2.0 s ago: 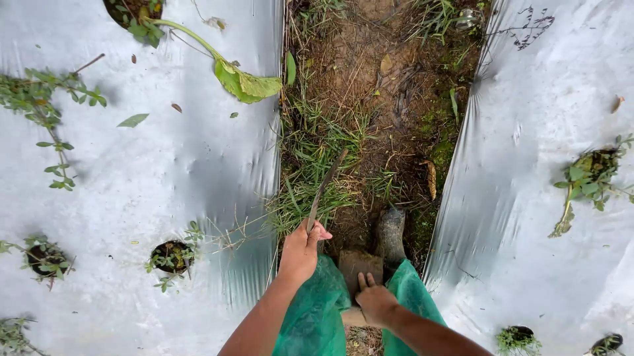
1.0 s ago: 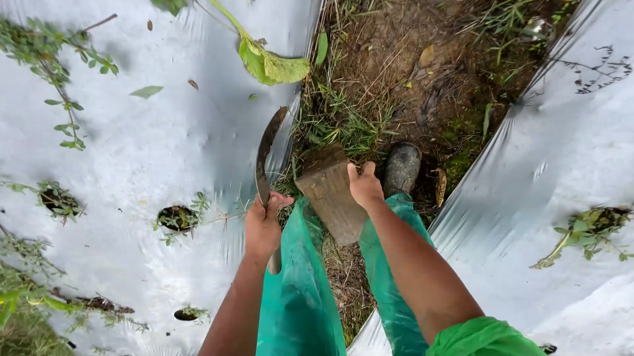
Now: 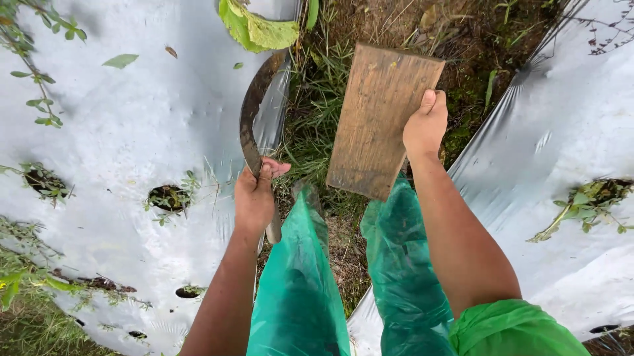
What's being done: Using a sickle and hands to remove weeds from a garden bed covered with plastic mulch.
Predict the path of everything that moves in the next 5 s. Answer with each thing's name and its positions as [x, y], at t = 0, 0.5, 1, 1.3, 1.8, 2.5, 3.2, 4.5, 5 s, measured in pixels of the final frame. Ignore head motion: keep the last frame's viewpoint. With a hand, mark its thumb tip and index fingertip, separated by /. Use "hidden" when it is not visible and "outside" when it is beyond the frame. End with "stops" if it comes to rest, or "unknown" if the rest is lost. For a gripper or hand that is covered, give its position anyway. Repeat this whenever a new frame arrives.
curved sickle with wooden handle: [254, 158] [317, 116] outside outside outside outside outside outside outside
small wooden stool: [381, 121] [410, 95] [503, 91] [503, 91] [451, 45] [400, 97] [421, 103] stops
left hand: [264, 165]/[276, 168] [327, 126]/[338, 131] outside outside outside outside outside outside outside
right hand: [434, 94]/[423, 104] [428, 100]/[430, 97] [537, 121]/[518, 122] [553, 100]/[532, 103] [431, 9]/[427, 8] [417, 83]/[409, 70] outside outside outside

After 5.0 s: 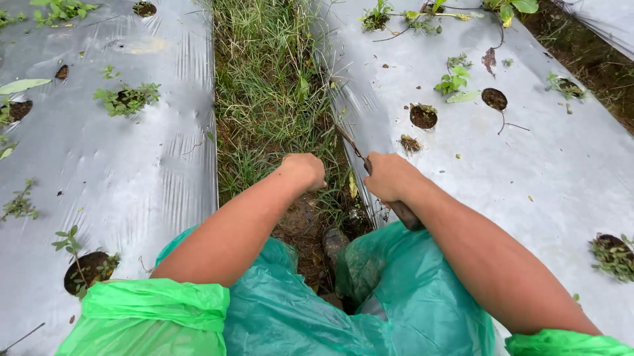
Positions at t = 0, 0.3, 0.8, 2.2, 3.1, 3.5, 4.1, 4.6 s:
curved sickle with wooden handle: [368, 166] [379, 173] [390, 168] [506, 117] [494, 112] [496, 110] [491, 109] [414, 129]
small broad-leaved green weed: [453, 81] [453, 81] [453, 81] [454, 74] [445, 89] [442, 92] [418, 88] [315, 194]
left hand: [324, 183]/[308, 179] [333, 178]/[316, 171] [355, 194]/[351, 197] [448, 98]/[458, 90] [442, 81]/[437, 85] [449, 78]/[450, 81] [427, 70]/[420, 80] [332, 178]/[316, 180]
right hand: [370, 176]/[373, 171] [376, 190]/[384, 188] [388, 174]/[393, 175] [498, 113]/[509, 123] [485, 111]/[494, 113] [487, 109]/[497, 110] [485, 109]/[493, 111] [411, 139]/[415, 133]

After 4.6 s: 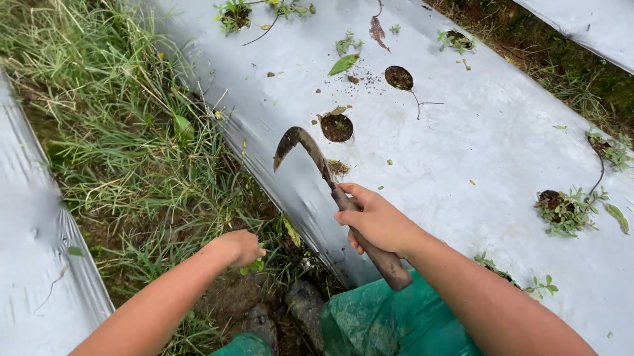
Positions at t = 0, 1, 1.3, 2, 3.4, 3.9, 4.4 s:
curved sickle with wooden handle: [338, 194] [334, 243] [325, 261] [318, 253] [311, 279] [296, 237] [289, 250]
small broad-leaved green weed: [253, 264] [239, 287] stops
left hand: [263, 250]/[245, 259] [301, 285]/[282, 264] [277, 280]/[276, 275] [276, 272]/[278, 238] [248, 307]/[252, 306] [271, 255]/[260, 269] [248, 259]/[247, 254]
right hand: [341, 218]/[340, 192] [340, 255]/[338, 245] [333, 270]/[331, 261] [319, 266]/[321, 252] [324, 297]/[316, 273] [296, 250]/[294, 233] [290, 260]/[291, 244]

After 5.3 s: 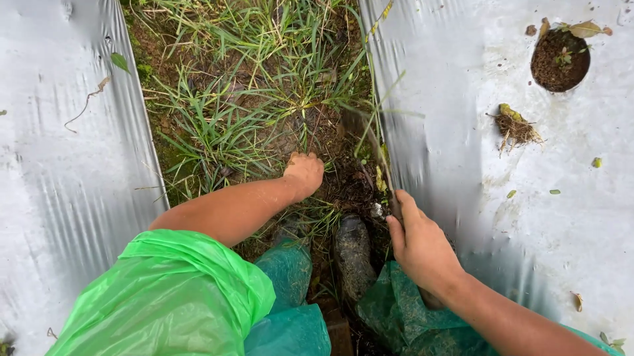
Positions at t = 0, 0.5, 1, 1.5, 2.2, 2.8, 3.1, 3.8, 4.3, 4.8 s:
curved sickle with wooden handle: [394, 201] [393, 183] [383, 211] [385, 203] [386, 187] [382, 213] [394, 181] [316, 188] [287, 191] [283, 200]
left hand: [314, 169]/[312, 167] [306, 175]/[309, 171] [313, 175]/[308, 177] [301, 176]/[309, 167] [307, 179]/[310, 178] [303, 203]/[310, 191] [325, 206]/[338, 184] [229, 180]/[239, 157] [204, 168]/[201, 164] [202, 174]/[197, 175]
right hand: [392, 219]/[397, 195] [386, 212]/[394, 186] [385, 231]/[386, 210] [386, 221]/[388, 205] [380, 212]/[388, 187] [386, 230]/[386, 213] [385, 204]/[398, 183] [305, 202]/[311, 208] [285, 199]/[281, 210] [275, 214]/[279, 219]

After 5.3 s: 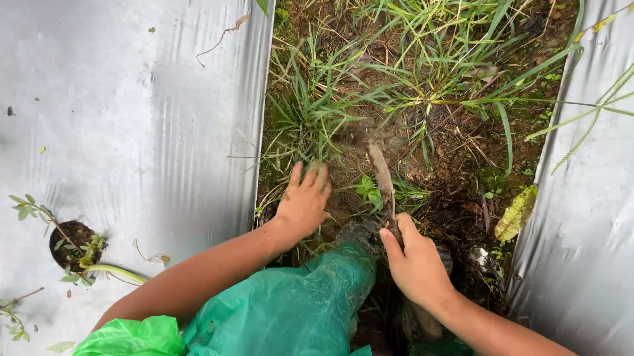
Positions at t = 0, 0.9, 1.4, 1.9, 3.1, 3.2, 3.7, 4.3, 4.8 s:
curved sickle with wooden handle: [390, 218] [379, 212] [361, 217] [360, 218] [387, 220] [391, 222] [392, 231] [391, 218] [391, 219]
left hand: [330, 216]/[331, 180] [290, 213]/[289, 214] [294, 221]/[291, 220] [292, 224]/[293, 220] [320, 210]/[298, 183] [323, 208]/[302, 175] [284, 204]/[295, 181] [302, 207]/[329, 178] [311, 198]/[313, 198]
right hand: [384, 233]/[392, 240] [379, 227]/[384, 226] [360, 231]/[371, 230] [358, 235]/[370, 240] [379, 235]/[385, 242] [384, 237]/[390, 243] [383, 243]/[387, 247] [386, 230]/[398, 239] [390, 233]/[393, 233]

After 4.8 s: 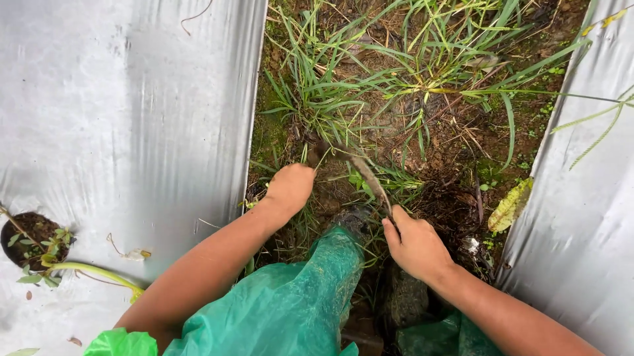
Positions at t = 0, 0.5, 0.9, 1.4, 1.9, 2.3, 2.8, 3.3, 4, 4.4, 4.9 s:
curved sickle with wooden handle: [387, 210] [383, 216] [388, 210] [391, 200] [384, 190] [383, 193] [376, 201] [370, 206] [387, 196] [391, 204] [389, 209]
left hand: [302, 186]/[304, 186] [295, 181]/[293, 187] [290, 181]/[292, 190] [284, 191]/[296, 190] [281, 191]/[296, 191] [281, 194]/[294, 195] [284, 198]/[291, 199] [277, 207]/[289, 207] stops
right hand: [387, 224]/[388, 223] [383, 229]/[388, 229] [389, 227]/[392, 220] [385, 216]/[394, 225] [383, 204]/[392, 211] [380, 209]/[386, 218] [376, 215]/[386, 221] [372, 218]/[380, 223] [382, 210]/[385, 212] [384, 218]/[387, 225] [383, 226]/[384, 230]

